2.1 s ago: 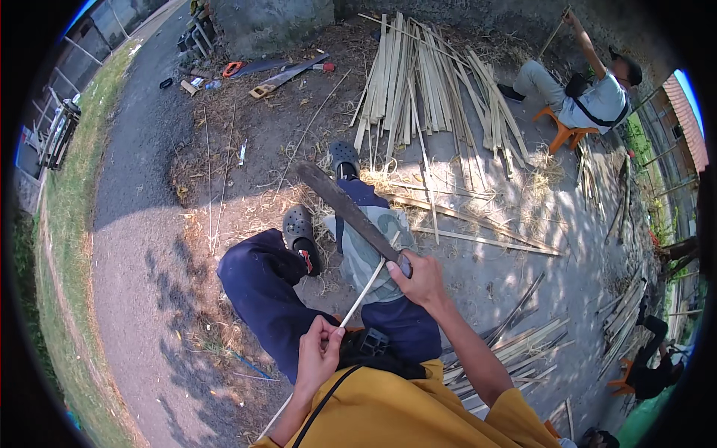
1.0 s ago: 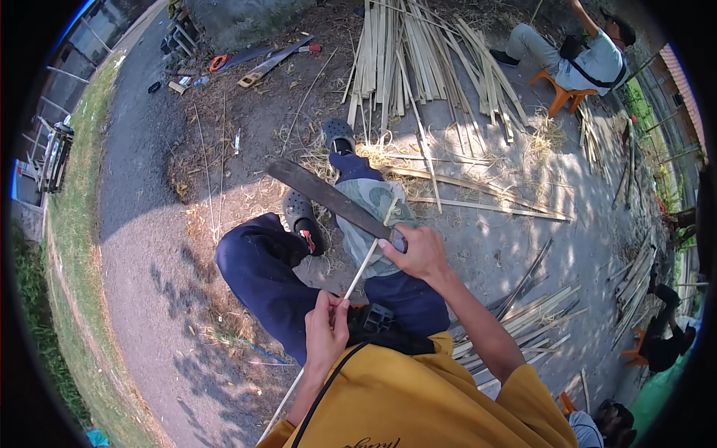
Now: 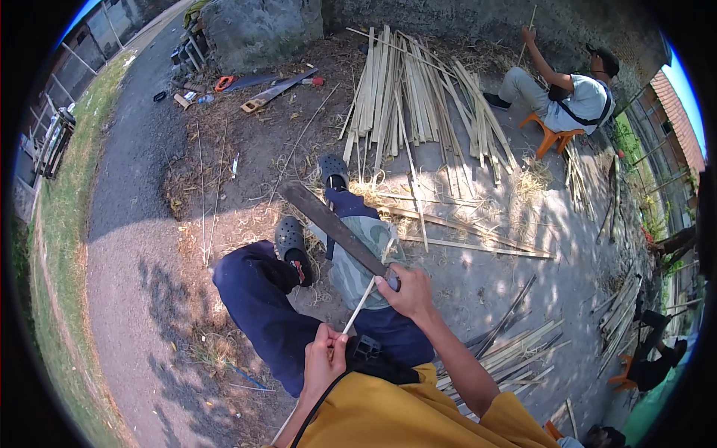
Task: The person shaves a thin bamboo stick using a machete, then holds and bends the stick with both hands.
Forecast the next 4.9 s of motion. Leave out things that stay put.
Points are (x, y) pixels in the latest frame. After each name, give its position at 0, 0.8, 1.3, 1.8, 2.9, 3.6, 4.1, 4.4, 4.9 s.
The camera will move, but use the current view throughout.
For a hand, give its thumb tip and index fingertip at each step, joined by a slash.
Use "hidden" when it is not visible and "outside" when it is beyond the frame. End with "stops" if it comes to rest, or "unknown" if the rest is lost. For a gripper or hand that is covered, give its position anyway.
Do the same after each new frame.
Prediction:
dark-bladed machete: (342, 235) (388, 216) (449, 245) (438, 300) (428, 293) stops
thin bamboo stick: (339, 339) (290, 351) (283, 340) (281, 360) (294, 271) (295, 275) (292, 269) (297, 275) (302, 296)
left hand: (341, 331)/(335, 336) (311, 336)/(303, 335) (294, 335)/(300, 333) (287, 350)/(301, 349) (299, 271)/(304, 269) (299, 278)/(305, 272) (296, 267)/(302, 267) (298, 271)/(311, 275) (338, 283)/(341, 280)
right hand: (375, 274)/(390, 273) (401, 257)/(409, 263) (450, 249)/(437, 261) (424, 318)/(434, 317) (392, 196)/(385, 189) (378, 198)/(374, 201) (381, 208)/(377, 211) (421, 211)/(423, 206) (426, 243)/(426, 222)

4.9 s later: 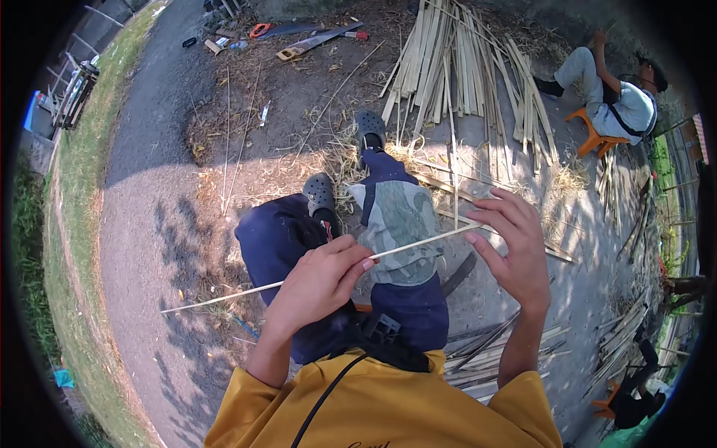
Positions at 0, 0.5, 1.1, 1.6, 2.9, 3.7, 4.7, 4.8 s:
thin bamboo stick: (328, 270) (342, 136) (415, 131) (407, 70) (316, 129) (332, 118) (341, 148) (344, 148)
left hand: (371, 261)/(373, 257) (426, 207)/(437, 190) (367, 167)/(365, 147) (347, 136)/(337, 119) (338, 124)/(351, 107) (333, 124)/(342, 120) (308, 124)/(319, 117) (303, 122)/(315, 120)
right hand: (473, 234)/(477, 211) (491, 237)/(493, 243) (490, 232)/(486, 237) (490, 222)/(483, 231) (455, 246)/(446, 252) (488, 257)/(484, 256) stops

